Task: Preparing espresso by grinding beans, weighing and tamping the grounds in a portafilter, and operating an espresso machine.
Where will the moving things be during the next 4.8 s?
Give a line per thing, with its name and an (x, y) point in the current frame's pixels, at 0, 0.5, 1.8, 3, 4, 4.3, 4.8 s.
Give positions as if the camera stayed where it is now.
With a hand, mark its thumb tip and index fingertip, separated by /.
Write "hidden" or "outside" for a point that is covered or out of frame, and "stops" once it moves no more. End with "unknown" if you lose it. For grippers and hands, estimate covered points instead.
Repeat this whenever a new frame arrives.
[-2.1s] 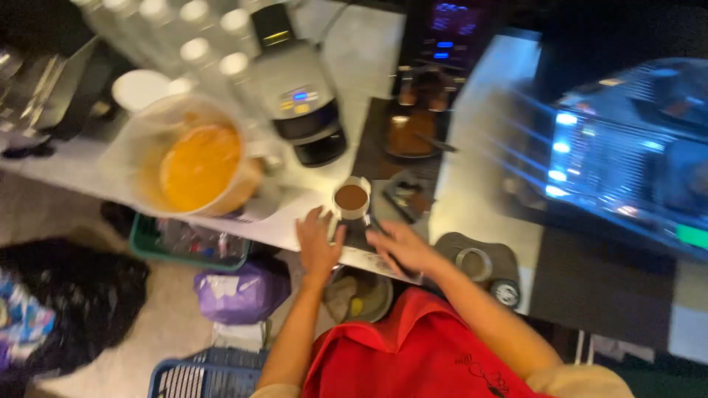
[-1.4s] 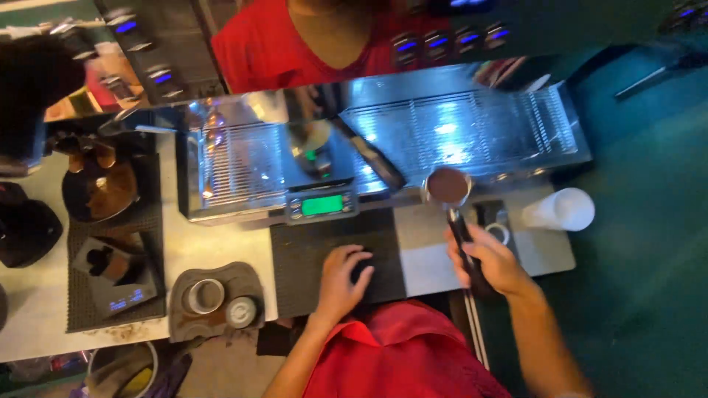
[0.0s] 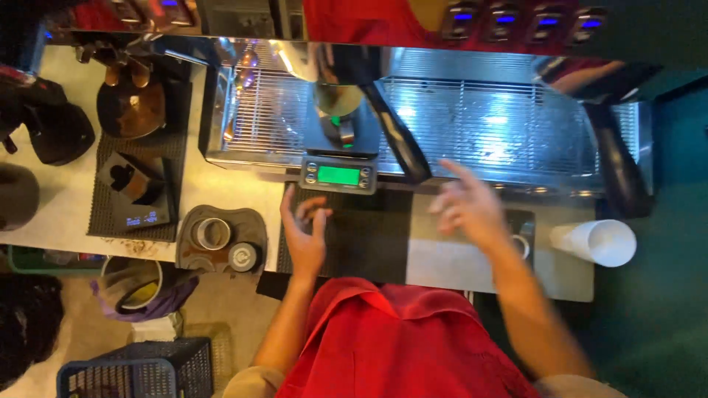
black-handled steel portafilter: (388, 124) (388, 124) (388, 124) (291, 108) (127, 286) (128, 285) (122, 290)
black scale with green display: (341, 153) (341, 149) (494, 163) (494, 163) hidden hidden hidden
small steel pitcher: (338, 111) (341, 105) (517, 123) (517, 123) hidden hidden hidden
brown and yellow cloth: (135, 292) (135, 292) (135, 292) (135, 292) (128, 288) (99, 294) (145, 282)
left hand: (322, 213)/(289, 187) (318, 189)/(300, 146) (438, 232)/(436, 222) (308, 244)/(315, 240) (63, 305)/(116, 298) (23, 312)/(65, 323) (79, 284)/(134, 287)
right hand: (457, 186)/(449, 162) (369, 166)/(385, 138) outside (283, 102)/(296, 86) (143, 302)/(135, 281) (142, 302)/(128, 281) (128, 314)/(126, 301)

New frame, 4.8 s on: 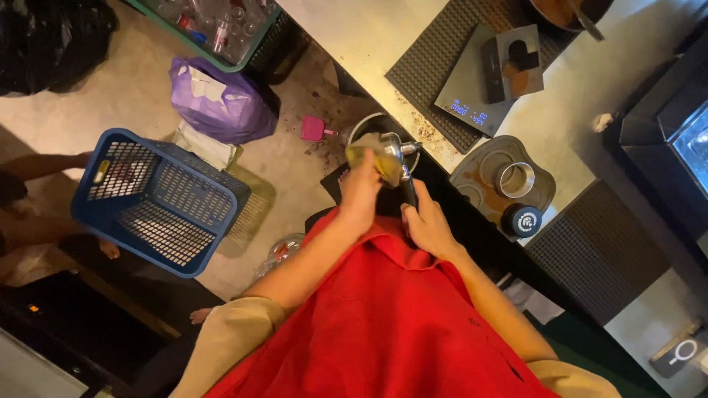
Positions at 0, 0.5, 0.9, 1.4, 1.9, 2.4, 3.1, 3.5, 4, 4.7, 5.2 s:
black-handled steel portafilter: (405, 175) (417, 178) (405, 167) (398, 166) (483, 232) (589, 242) (580, 158) (573, 84) (585, 93) (571, 157) (573, 109)
brown and yellow cloth: (376, 160) (382, 169) (376, 158) (340, 156) (377, 155) stops
steel dosing ring: (515, 179) (515, 179) (515, 179) (515, 179) (515, 179) (572, 208) (583, 126) (572, 53) (583, 62) (573, 131) (572, 80)
black portafilter stand: (514, 63) (514, 63) (514, 63) (514, 63) (514, 63) (514, 63) (519, 84) (485, 70) (497, 50) outside (495, 63)
left hand: (384, 143)/(377, 164) (367, 191)/(370, 186) (391, 179)/(392, 166) (306, 142)/(311, 157) (516, 234)/(528, 202) (578, 238)/(615, 191) (529, 116)/(594, 49) (476, 81)/(512, 30) (492, 63)/(520, 1) outside (480, 78)/(506, 17)
right hand: (409, 208)/(398, 186) (426, 204)/(409, 192) (415, 200)/(407, 179) (407, 197)/(413, 169) (494, 250)/(492, 234) (618, 270)/(613, 254) (595, 182)/(601, 170) (590, 98)/(600, 83) (593, 103)/(613, 96) (581, 166)/(587, 167) (577, 118)/(592, 113)

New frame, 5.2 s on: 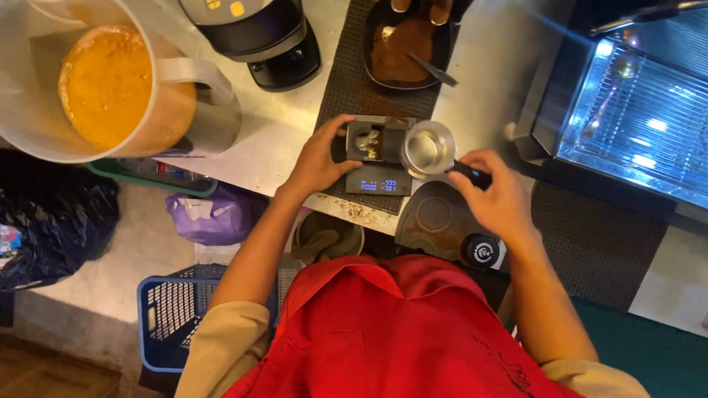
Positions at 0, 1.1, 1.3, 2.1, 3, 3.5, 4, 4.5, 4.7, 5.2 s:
black-handled steel portafilter: (448, 163) (412, 143) stops
steel dosing ring: (428, 146) (378, 138) stops
metal spoon: (427, 66) (427, 66) (427, 66) (452, 75) (426, 57) hidden hidden hidden hidden hidden
left hand: (361, 167)/(353, 117) (360, 168)/(334, 108) (333, 153)/(309, 121) (335, 149)/(319, 128) (318, 155)/(310, 144) (504, 270)/(529, 243) (682, 288)/(694, 265) (694, 282)/(694, 267) (696, 283)/(695, 267) (695, 284)/(689, 269)
right hand: (450, 174)/(461, 164) (414, 191)/(415, 181) (402, 214)/(402, 184) (453, 88)/(452, 76) (463, 123)/(471, 106) (548, 247)/(542, 242) (705, 289)/(701, 281) outside outside outside

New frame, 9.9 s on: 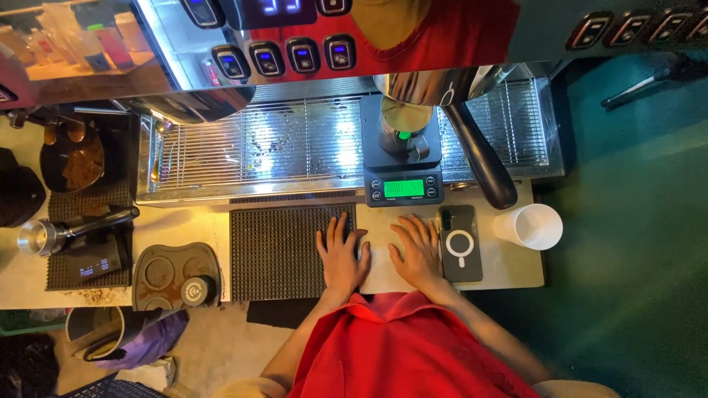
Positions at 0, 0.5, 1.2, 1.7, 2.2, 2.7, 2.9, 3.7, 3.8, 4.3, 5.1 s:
black-handled steel portafilter: (472, 144) (472, 144) (472, 144) (472, 144) (472, 144) (472, 144) (472, 144) (472, 144) (472, 144) (473, 151) (390, 160)
black scale with green display: (403, 165) (403, 165) (403, 165) (403, 165) (403, 165) (401, 165) (400, 166) (337, 168) (315, 173) (288, 178) (288, 178)
small steel pitcher: (405, 124) (405, 124) (405, 124) (405, 124) (405, 124) (404, 131) (404, 125) (327, 122) (301, 123) (271, 130) (271, 130)
left hand: (367, 241)/(364, 234) (367, 237)/(364, 233) (368, 238)/(364, 233) (367, 239)/(365, 233) (371, 232)/(372, 226) (383, 197)/(391, 203) (385, 196)/(395, 202) (323, 197)/(341, 206) (305, 200)/(321, 209) (327, 233)/(334, 237) (366, 239)/(366, 236)
right hand: (389, 245)/(392, 229) (389, 245)/(391, 229) (389, 245)/(391, 229) (389, 247)/(390, 230) (558, 186)/(543, 180) (644, 125)/outside (561, 177)/(559, 164) (378, 196)/(385, 166) (357, 199)/(365, 170) (506, 138)/(450, 161) (382, 155)/(389, 137)

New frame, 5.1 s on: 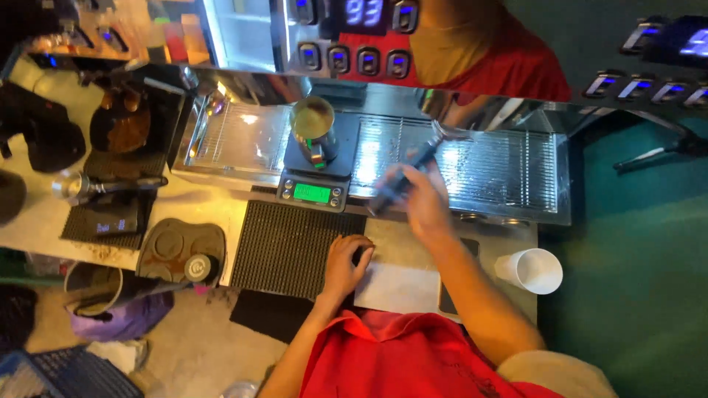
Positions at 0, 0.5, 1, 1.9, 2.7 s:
black-handled steel portafilter: (412, 171) (257, 269) (58, 301) (63, 297) (29, 307)
brown and yellow cloth: (94, 298) (94, 298) (60, 311) outside (30, 298)
left hand: (372, 248)/(372, 246) (200, 317)/(205, 310) (24, 321)/(90, 315) outside/(2, 324) (70, 300)/(72, 312)
right hand: (404, 167)/(413, 154) (300, 285)/(284, 281) (102, 311)/(94, 288) (107, 308)/(97, 287) (67, 312)/(70, 302)

